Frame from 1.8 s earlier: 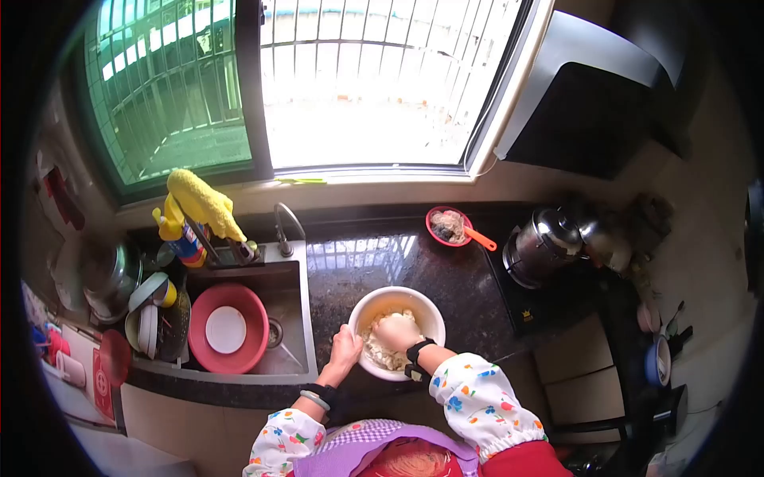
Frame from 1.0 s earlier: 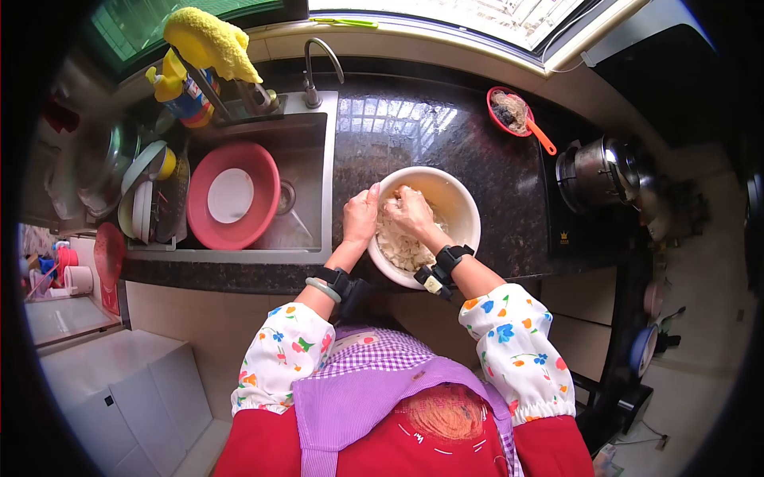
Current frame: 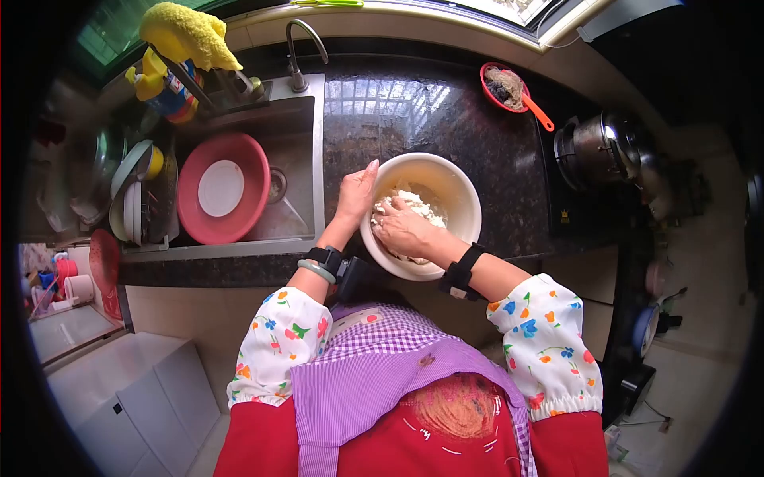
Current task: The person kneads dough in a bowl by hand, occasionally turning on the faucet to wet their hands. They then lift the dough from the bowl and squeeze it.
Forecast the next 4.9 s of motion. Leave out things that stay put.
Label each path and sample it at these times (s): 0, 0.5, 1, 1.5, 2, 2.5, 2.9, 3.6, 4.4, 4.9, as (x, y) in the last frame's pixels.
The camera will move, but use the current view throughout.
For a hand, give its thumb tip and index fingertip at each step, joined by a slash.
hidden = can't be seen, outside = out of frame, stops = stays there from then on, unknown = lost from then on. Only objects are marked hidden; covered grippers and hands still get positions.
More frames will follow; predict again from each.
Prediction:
white mixing bowl: (420, 216) (423, 220) (422, 219) (424, 218) (421, 223) (425, 231) (426, 219) (425, 222) (438, 231) (438, 231)
lump of white dough: (407, 222) (410, 236) (416, 237) (409, 231) (407, 237) (426, 251) (415, 235) (416, 238) (429, 246) (433, 243)
left hand: (374, 162)/(383, 180) (393, 175)/(382, 194) (394, 173)/(380, 195) (392, 174)/(379, 193) (395, 175)/(384, 190) (398, 182)/(386, 202) (399, 169)/(386, 189) (401, 173)/(388, 187) unknown
right hand: (384, 234)/(383, 231) (388, 205)/(394, 194) (423, 255)/(417, 249) (403, 210)/(400, 204) (389, 202)/(392, 199) (417, 262)/(410, 258) (400, 222)/(392, 212) (384, 220)/(383, 209) (401, 245)/(402, 227) (400, 243)/(398, 225)

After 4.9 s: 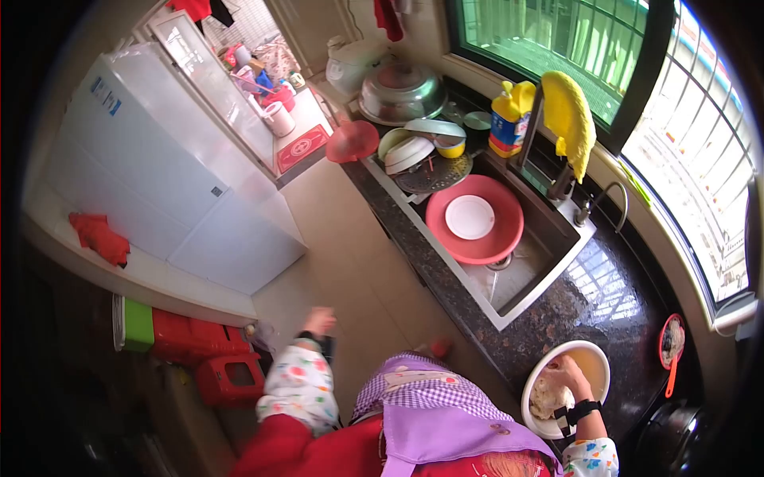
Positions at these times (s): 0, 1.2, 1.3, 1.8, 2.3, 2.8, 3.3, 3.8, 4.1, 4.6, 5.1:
white mixing bowl: (566, 389) (571, 385) (572, 385) (581, 369) (581, 368) (571, 370) (572, 367) (566, 372) (565, 371) (566, 371) (577, 335)
lump of white dough: (550, 395) (557, 385) (558, 384) (568, 367) (565, 372) (564, 377) (566, 364) (555, 368) (555, 372) (548, 370) (573, 333)
left hand: (329, 314)/(327, 316) (576, 343)/(559, 346) (576, 343)/(559, 347) (578, 330)/(562, 334) (580, 326)/(563, 335) (554, 342)/(545, 351) (549, 354)/(543, 359) (585, 332)/(572, 324) (580, 330)/(568, 325) (580, 331)/(569, 328) (557, 313)/(545, 319)
right hand: (538, 375)/(546, 364) (552, 386)/(554, 375) (559, 374)/(561, 365) (570, 358)/(583, 342) (556, 350)/(558, 348) (551, 397)/(551, 396) (542, 362)/(544, 355) (572, 361)/(585, 355) (554, 391)/(562, 379) (561, 350)/(560, 352) (596, 342)/(594, 332)

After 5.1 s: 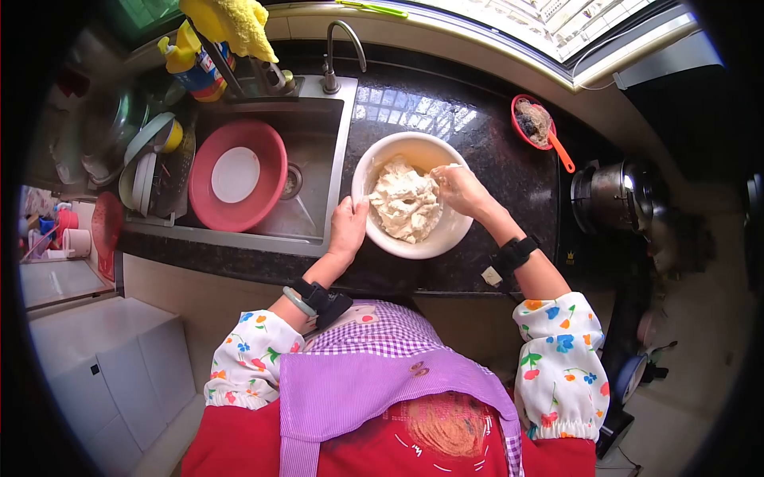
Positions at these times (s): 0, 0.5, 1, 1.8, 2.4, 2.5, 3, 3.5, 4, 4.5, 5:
white mixing bowl: (413, 196) (417, 206) (421, 216) (425, 215) (433, 226) (434, 224) (393, 173) (398, 167) stops
lump of white dough: (405, 200) (409, 208) (399, 207) (395, 203) (404, 205) (404, 207) (374, 170) (372, 166) (367, 142) (364, 134) (364, 134)
left hand: (367, 198)/(363, 212) (391, 155)/(375, 164) (381, 144)/(387, 163) (383, 144)/(379, 170) (386, 150)/(374, 174) (384, 151)/(372, 176) (319, 149)/(340, 163) (309, 131)/(317, 146) (321, 66)/(320, 60) (333, 58)/(336, 55) (336, 59)/(334, 60)
right hand: (438, 189)/(428, 181) (394, 196)/(391, 170) (386, 201)/(386, 196) (394, 210)/(393, 204) (393, 214)/(393, 212) (390, 205)/(390, 205) (411, 157)/(400, 147) (384, 171)/(383, 142) (379, 139)/(372, 123) (383, 139)/(374, 129) (376, 131)/(369, 119)

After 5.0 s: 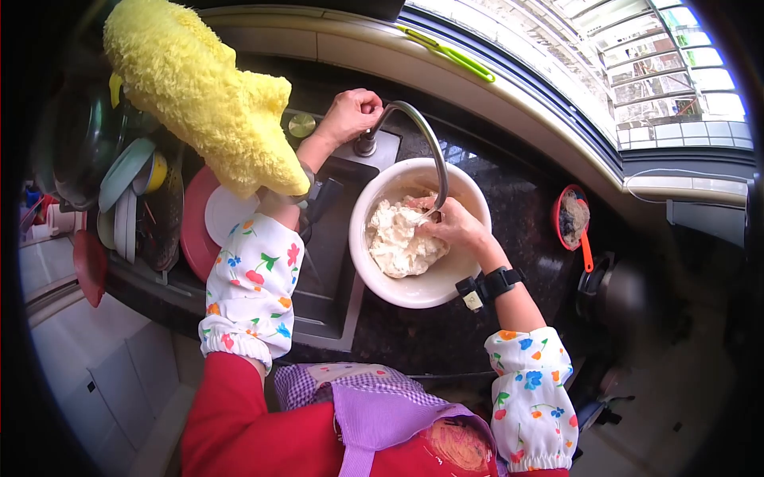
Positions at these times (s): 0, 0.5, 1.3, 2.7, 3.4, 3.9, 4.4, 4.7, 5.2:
white mixing bowl: (420, 233) (420, 233) (445, 281) (441, 287) (431, 288) (440, 303) (450, 280) (451, 289) (456, 268)
lump of white dough: (405, 237) (414, 255) (437, 296) (431, 315) (422, 319) (428, 323) (440, 332) (438, 300) (448, 299)
left hand: (380, 111)/(376, 109) (353, 183)/(346, 187) (433, 254)/(414, 262) (424, 267)/(404, 278) (393, 315)/(393, 330) (434, 286)/(413, 287) (432, 253)/(412, 263) (431, 258)/(413, 270) (429, 250)/(413, 259)
right hand: (419, 233)/(410, 207) (440, 263)/(429, 230) (435, 311)/(430, 306) (438, 330)/(438, 330) (428, 321)/(418, 306) (441, 297)/(444, 288) (445, 343)/(440, 325) (432, 298)/(430, 289) (445, 282)/(443, 264)

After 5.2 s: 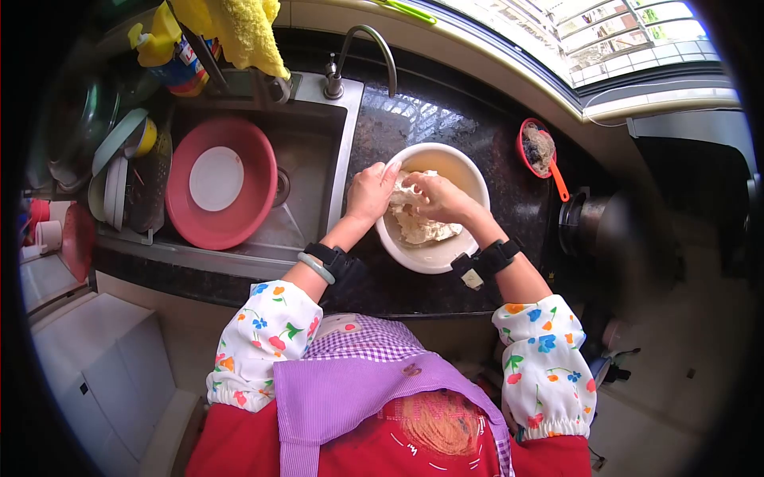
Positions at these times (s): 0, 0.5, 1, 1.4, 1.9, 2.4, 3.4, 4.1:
white mixing bowl: (432, 207) (432, 208) (436, 212) (438, 205) (438, 205) (444, 207) (442, 236) (443, 232)
lump of white dough: (423, 213) (424, 218) (434, 226) (420, 216) (420, 219) (443, 219) (435, 237) (423, 237)
left hand: (397, 163)/(384, 179) (398, 163)/(386, 178) (405, 166)/(392, 183) (402, 161)/(389, 177) (400, 161)/(388, 176) (405, 169)/(392, 186) (418, 202)/(393, 208) (421, 195)/(406, 202)
right hand: (418, 200)/(414, 183) (407, 223)/(405, 205) (400, 231)/(400, 229) (407, 194)/(407, 176) (394, 194)/(392, 189) (425, 244)/(426, 244) (453, 228)/(460, 207) (426, 243)/(421, 235)

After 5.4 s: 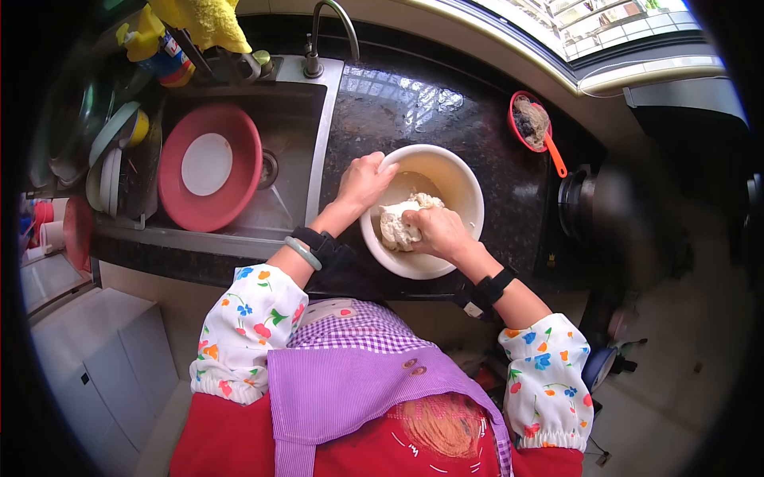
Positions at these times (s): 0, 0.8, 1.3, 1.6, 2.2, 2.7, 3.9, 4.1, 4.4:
white mixing bowl: (421, 211) (428, 213) (425, 210) (427, 210) (426, 214) (433, 200) (428, 191) (427, 189) (428, 183)
lump of white dough: (407, 223) (413, 214) (411, 215) (411, 215) (399, 221) (407, 207) (409, 210) (404, 200) (408, 199)
left hand: (397, 166)/(381, 173) (392, 173)/(377, 184) (386, 172)/(374, 183) (387, 172)/(375, 184) (391, 175)/(377, 186) (393, 170)/(382, 180) (400, 149)/(385, 154) (400, 150)/(386, 155) (402, 143)/(388, 149)
right hand: (416, 240)/(413, 224) (399, 238)/(395, 225) (450, 210)/(451, 200) (435, 221)/(449, 199) (412, 250)/(404, 228) (419, 186)/(416, 185) (415, 231)/(417, 223) (409, 191)/(409, 193) (409, 167)/(406, 165)

